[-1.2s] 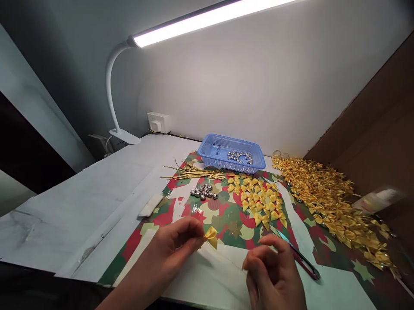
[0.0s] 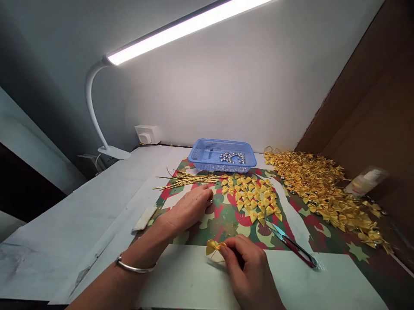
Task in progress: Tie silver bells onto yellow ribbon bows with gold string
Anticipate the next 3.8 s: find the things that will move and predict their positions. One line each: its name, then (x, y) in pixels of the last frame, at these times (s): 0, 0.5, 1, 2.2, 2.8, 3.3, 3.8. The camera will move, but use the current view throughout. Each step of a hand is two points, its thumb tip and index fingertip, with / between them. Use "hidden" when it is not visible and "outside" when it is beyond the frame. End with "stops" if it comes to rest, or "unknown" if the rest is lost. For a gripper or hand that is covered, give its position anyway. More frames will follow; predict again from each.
yellow ribbon bow: (215, 246) (216, 245) (215, 248) (212, 245) (212, 245) (214, 252) (220, 262)
small silver bell: hidden hidden (198, 266) (208, 276) (211, 269) hidden hidden
thin gold string: (215, 260) (216, 260) (215, 262) (213, 260) (212, 260) (226, 263) (230, 257)
left hand: (213, 206)/(213, 200) (220, 200)/(222, 197) (208, 272)/(206, 261) (215, 276)/(213, 277) (215, 270)/(215, 274) (214, 259)/(215, 269) (216, 245)/(216, 251)
right hand: (226, 244)/(222, 258) (229, 243)/(225, 256) (225, 245)/(222, 258) (218, 268)/(211, 275) (220, 274)/(211, 278) (254, 246)/(247, 251) (242, 246)/(236, 253)

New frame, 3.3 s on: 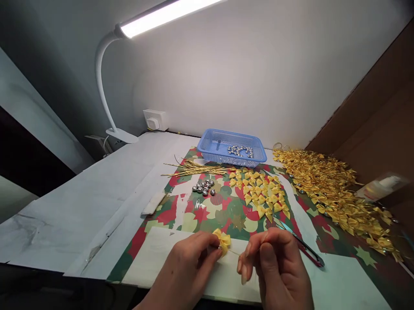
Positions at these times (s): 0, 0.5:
yellow ribbon bow: (222, 241) (227, 251)
left hand: (222, 248)/(222, 257) (222, 235)/(223, 241)
right hand: (268, 240)/(260, 244) (255, 239)/(247, 245)

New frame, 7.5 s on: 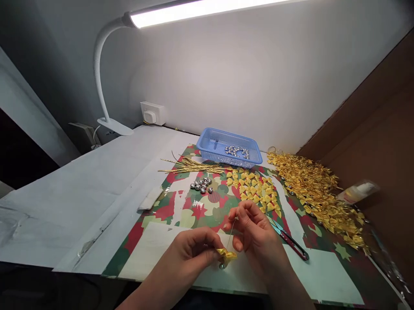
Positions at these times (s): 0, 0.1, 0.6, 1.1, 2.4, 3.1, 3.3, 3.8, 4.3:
yellow ribbon bow: (226, 254) (227, 255) (226, 253) (223, 251) (220, 245) (218, 245) stops
small silver bell: (222, 265) (221, 270) (224, 266) (216, 267) (218, 260) (220, 251) (217, 259) (218, 263) (220, 263)
thin gold string: (230, 236) (233, 239) (241, 239) (226, 247) (221, 253) stops
left hand: (226, 253)/(227, 259) (227, 251)/(226, 258) (229, 245)/(221, 256) (225, 242)/(221, 255) (228, 259)/(219, 257) (224, 242)/(222, 233) (224, 243)/(233, 255) (227, 250)/(228, 255) (230, 253)/(230, 249)
right hand: (238, 206)/(237, 215) (243, 202)/(242, 212) (249, 206)/(248, 215) (225, 241)/(227, 264) (227, 234)/(222, 255) (225, 234)/(219, 253) (226, 235)/(221, 257) (226, 233)/(221, 255) (225, 232)/(220, 251)

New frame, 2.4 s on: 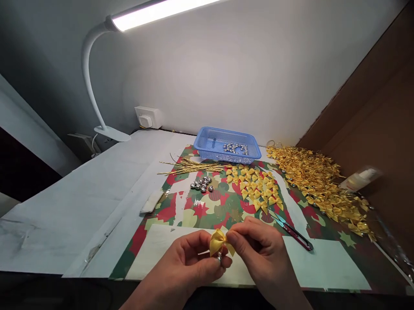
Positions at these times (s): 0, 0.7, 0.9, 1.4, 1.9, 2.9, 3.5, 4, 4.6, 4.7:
yellow ribbon bow: (221, 242) (219, 242) (219, 242) (220, 240) (217, 240) (217, 242) (218, 246) (219, 249) (216, 254) (216, 253)
small silver bell: (219, 257) (221, 248) (219, 256) (219, 260) (221, 259) (223, 256) (220, 253) (221, 258) (220, 269) (219, 267)
left hand: (229, 255)/(220, 254) (224, 239)/(223, 230) (224, 240)/(234, 250) (226, 247)/(229, 252) (230, 250)/(230, 245) (232, 255)/(234, 250) (228, 255)/(226, 232) (228, 259)/(228, 239) (228, 271)/(220, 256) (227, 274)/(220, 256)
right hand: (227, 231)/(224, 251) (225, 231)/(220, 250) (226, 232)/(222, 254) (225, 230)/(223, 252) (225, 229)/(221, 248) (225, 230)/(223, 253) (225, 232)/(220, 254) (224, 230)/(222, 250) (221, 236)/(221, 255) (220, 236)/(219, 255)

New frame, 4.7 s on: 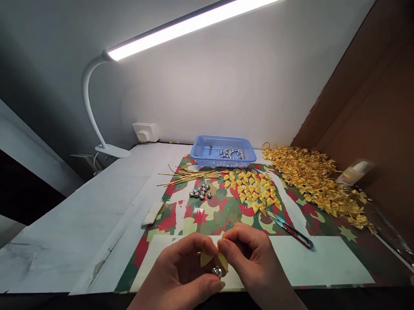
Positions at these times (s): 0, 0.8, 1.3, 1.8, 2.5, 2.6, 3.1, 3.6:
yellow ribbon bow: (214, 257) (213, 254) (224, 264) (222, 251) (214, 248) (214, 247) (209, 258) (224, 279)
small silver bell: (217, 271) (219, 265) (222, 277) (218, 269) (212, 264) (212, 264) (206, 265) (216, 281)
thin gold string: (217, 259) (217, 254) (236, 250) hidden hidden hidden (226, 256) (231, 256)
left hand: (225, 277)/(217, 260) (224, 266)/(215, 261) (232, 277)/(221, 277) (223, 272)/(219, 272) (214, 253)/(215, 263) (213, 253)/(212, 257) (216, 266)/(215, 259) (227, 289)/(223, 283)
right hand: (218, 241)/(218, 260) (217, 238)/(216, 257) (230, 221)/(226, 240) (220, 253)/(228, 273) (216, 250)/(206, 276) (215, 250)/(207, 278) (223, 236)/(222, 258) (229, 211)/(227, 228)

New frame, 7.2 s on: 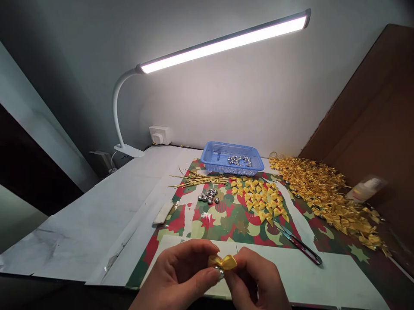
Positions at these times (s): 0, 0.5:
yellow ribbon bow: (223, 263) (219, 271)
small silver bell: (220, 272) (220, 281)
thin gold string: (235, 250) (229, 266)
left hand: (228, 269)/(223, 256) (225, 268)/(224, 270)

